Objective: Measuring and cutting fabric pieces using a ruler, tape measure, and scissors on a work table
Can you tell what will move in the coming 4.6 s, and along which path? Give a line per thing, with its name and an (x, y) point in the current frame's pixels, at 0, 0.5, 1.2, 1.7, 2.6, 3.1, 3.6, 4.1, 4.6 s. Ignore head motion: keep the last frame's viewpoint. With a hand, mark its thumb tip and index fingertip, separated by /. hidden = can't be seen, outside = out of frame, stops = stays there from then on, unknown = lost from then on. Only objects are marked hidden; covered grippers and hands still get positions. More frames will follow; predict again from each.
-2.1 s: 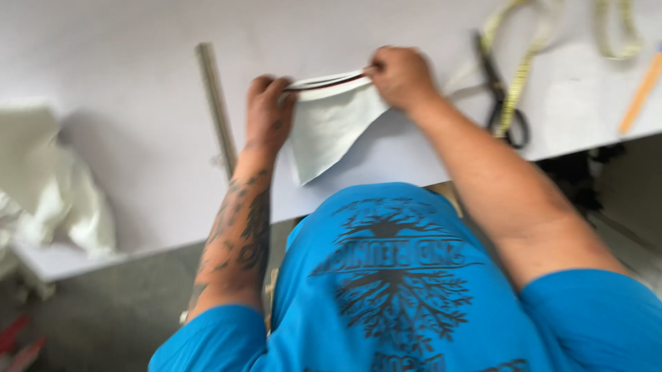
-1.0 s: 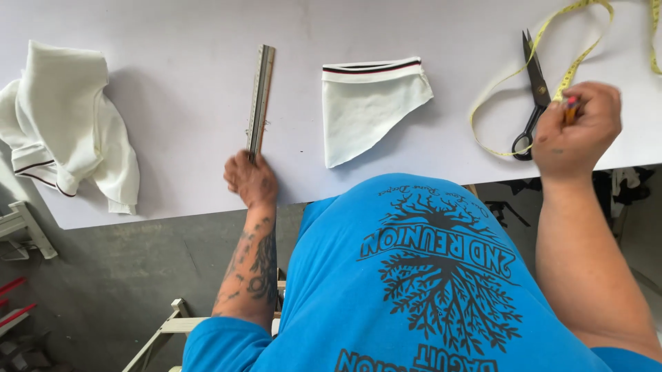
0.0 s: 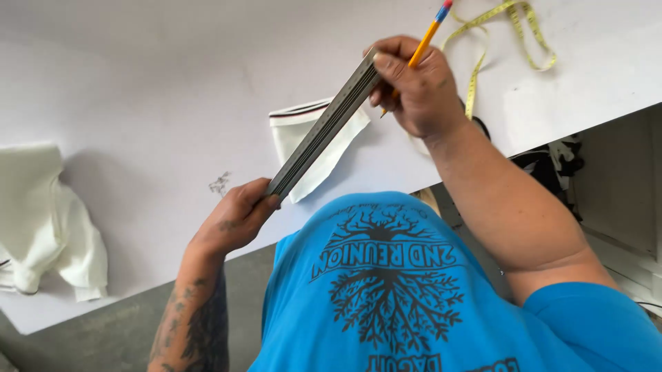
metal ruler: (322, 130) (285, 108) (260, 103) (263, 100) (263, 100) (268, 97) (270, 95) (271, 89) (262, 64)
yellow pencil: (417, 57) (407, 67) (464, 127) (461, 127) (455, 124) (409, 104) (385, 101) stops
left hand: (276, 199)/(267, 210) (268, 137)/(266, 128) (264, 109)/(250, 108) (267, 107)/(254, 109) (264, 104)/(255, 110) (261, 105)/(255, 110) (263, 104)/(255, 108) (261, 101)/(253, 108) (333, 107)/(326, 100)
right hand: (376, 58)/(370, 54) (377, 60)/(381, 60) (444, 121)/(438, 119) (439, 121)/(437, 119) (436, 120)/(430, 118) (391, 97)/(383, 98) (371, 98)/(367, 97) stops

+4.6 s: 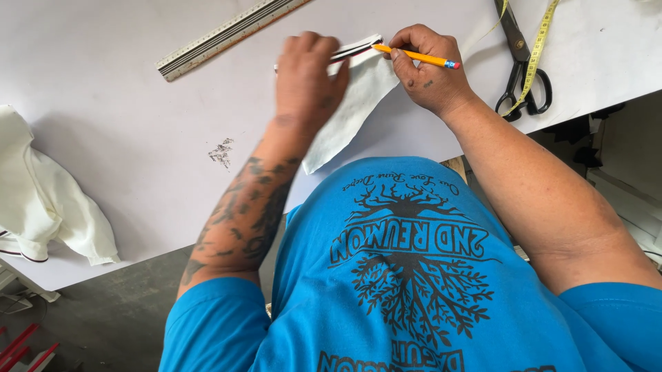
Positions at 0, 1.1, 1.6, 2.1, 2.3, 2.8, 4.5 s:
yellow pencil: (415, 56) (406, 49) (506, 31) (612, 12) (615, 20) stops
left hand: (347, 61)/(338, 52) (365, 76)/(373, 54) (355, 89)/(369, 72) (350, 89)/(364, 84) (379, 101)/(366, 81) (380, 96)/(366, 78) (376, 104)/(365, 80)

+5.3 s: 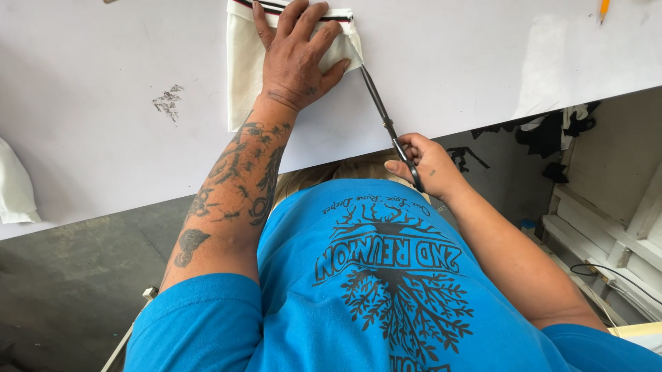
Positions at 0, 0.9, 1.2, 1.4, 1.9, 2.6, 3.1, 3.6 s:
black scissors: (387, 121) (375, 110) (375, 107) (375, 108) (374, 101) (372, 90) (370, 82) (370, 82)
left hand: (344, 61)/(334, 32) (343, 61)/(333, 31) (342, 60)/(333, 30) (343, 59)/(332, 30) (344, 59)/(333, 29) (337, 54)/(328, 20) (334, 50)/(330, 19) (333, 50)/(330, 18)
right hand: (386, 166)/(394, 146) (363, 148)/(378, 129) (364, 147)/(376, 133) (364, 149)/(378, 130) (361, 139)/(377, 126) (354, 129)/(372, 114) (350, 122)/(367, 105) (350, 119)/(367, 108)

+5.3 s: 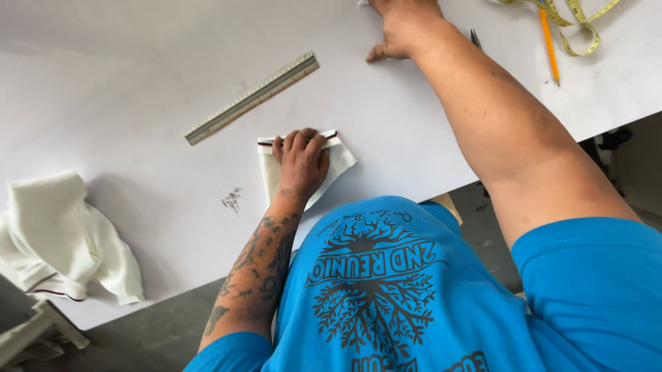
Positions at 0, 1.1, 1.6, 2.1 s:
metal ruler: (252, 98) (239, 107) (184, 172) (207, 253)
small white fabric scrap: (364, 3) (402, 178) hidden hidden
left hand: (326, 151)/(324, 142) (244, 97)/(224, 87) (192, 182)/(184, 180) (222, 256)/(215, 258)
right hand: (368, 64)/(373, 4) (449, 180)/(439, 183) (362, 187)/(357, 155) (400, 172)/(398, 172)

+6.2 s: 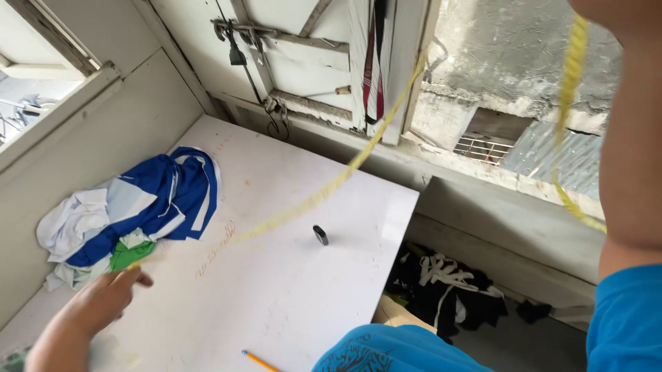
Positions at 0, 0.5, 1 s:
left hand: (132, 269)/(153, 287) (198, 256)/(178, 236) outside

